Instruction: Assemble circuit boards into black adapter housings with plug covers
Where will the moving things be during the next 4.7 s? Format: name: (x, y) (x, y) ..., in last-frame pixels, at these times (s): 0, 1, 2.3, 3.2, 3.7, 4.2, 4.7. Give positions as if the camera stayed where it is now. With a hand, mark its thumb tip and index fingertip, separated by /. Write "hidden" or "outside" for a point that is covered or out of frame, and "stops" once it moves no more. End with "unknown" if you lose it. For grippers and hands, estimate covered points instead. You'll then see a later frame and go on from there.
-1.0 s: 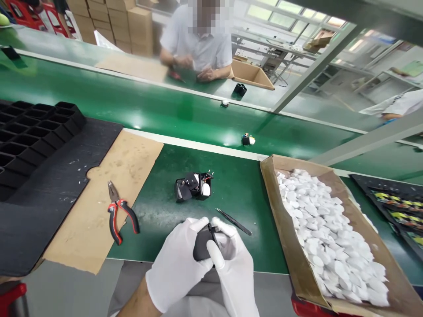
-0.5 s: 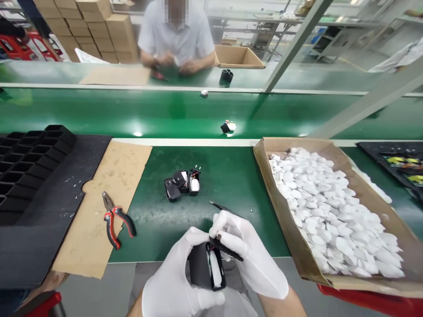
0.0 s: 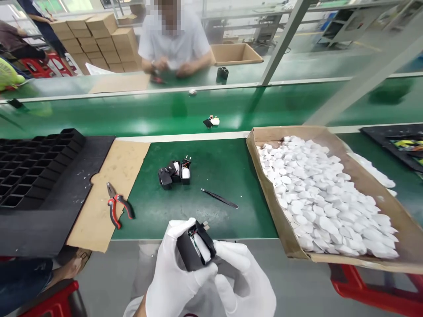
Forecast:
black adapter with plug cover: (196, 247) (201, 238) (169, 216) (173, 229) (168, 222) (163, 214) (176, 229)
left hand: (213, 253)/(196, 223) (211, 250)/(190, 219) (182, 216)/(162, 199) unknown
right hand: (213, 272)/(214, 252) (210, 255)/(218, 226) (192, 221)/(185, 225) (181, 232)/(181, 216) unknown

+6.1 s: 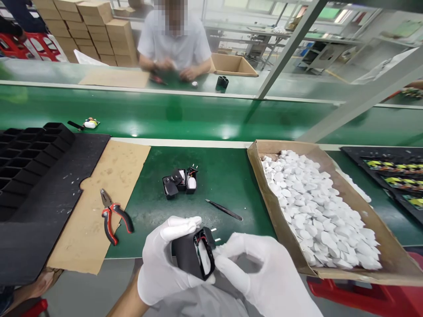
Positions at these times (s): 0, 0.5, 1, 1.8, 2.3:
black adapter with plug cover: (194, 254) (190, 236) (193, 237) (223, 226) (222, 226)
left hand: (211, 260)/(195, 229) (205, 240)/(189, 216) (207, 237)/(190, 218) (190, 241)/(184, 215) (181, 231)/(182, 218)
right hand: (216, 255)/(216, 272) (201, 260)/(200, 235) (197, 246)/(198, 227) (226, 243)/(219, 226) (221, 228)/(220, 220)

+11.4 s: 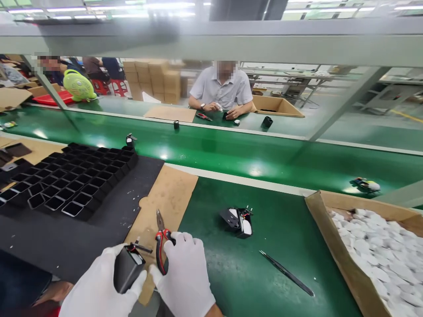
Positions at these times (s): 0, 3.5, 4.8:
red and black pliers: (163, 235) hidden (241, 280)
black adapter housing: (128, 269) (199, 289) (200, 264)
green circuit board with white pad and plug cover: (137, 257) (206, 291) (205, 265)
left hand: (132, 264)/(126, 248) (202, 298)/(204, 264) (186, 261)/(202, 247)

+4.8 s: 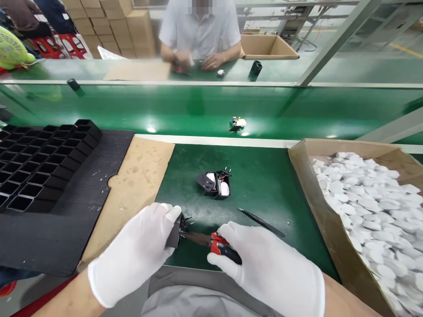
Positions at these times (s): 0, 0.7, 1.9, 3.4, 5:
red and black pliers: (214, 242) (221, 268) (247, 237) (296, 227) hidden
black adapter housing: (174, 232) (178, 259) (145, 191) (142, 190) (142, 190)
black adapter housing: (209, 183) (209, 183) (209, 183) (209, 183) (181, 266)
green circuit board with white pad and plug cover: (182, 231) (183, 257) (211, 220) (213, 211) (213, 211)
green circuit board with white pad and plug cover: (211, 178) (211, 178) (211, 178) (213, 179) (189, 265)
left hand: (162, 231)/(177, 215) (156, 248)/(170, 251) (152, 195)/(148, 185) (218, 195)/(213, 177) (185, 274)/(187, 239)
right hand: (209, 253)/(228, 257) (213, 279)/(234, 279) (252, 242)/(263, 247) (299, 230)/(282, 237) unknown

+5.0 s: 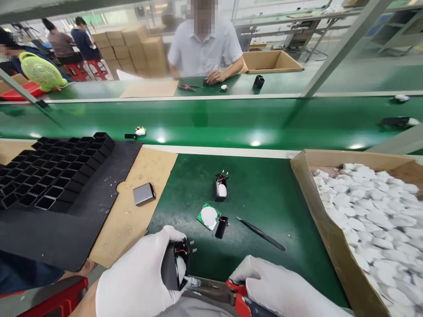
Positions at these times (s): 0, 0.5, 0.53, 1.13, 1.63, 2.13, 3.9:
red and black pliers: hidden hidden hidden (231, 287) (229, 265) (236, 271) (258, 271)
black adapter housing: (173, 266) (177, 280) (177, 280) (180, 278) (189, 255) (191, 262) (162, 227)
green circuit board with white pad and plug cover: (181, 267) (186, 282) (186, 282) (188, 279) (195, 257) (198, 265) (208, 244)
left hand: (177, 275)/(181, 243) (171, 277)/(187, 241) (171, 278)/(188, 242) (170, 279)/(189, 244) (180, 249)/(185, 248) (176, 263)/(182, 255) (167, 230)/(163, 213)

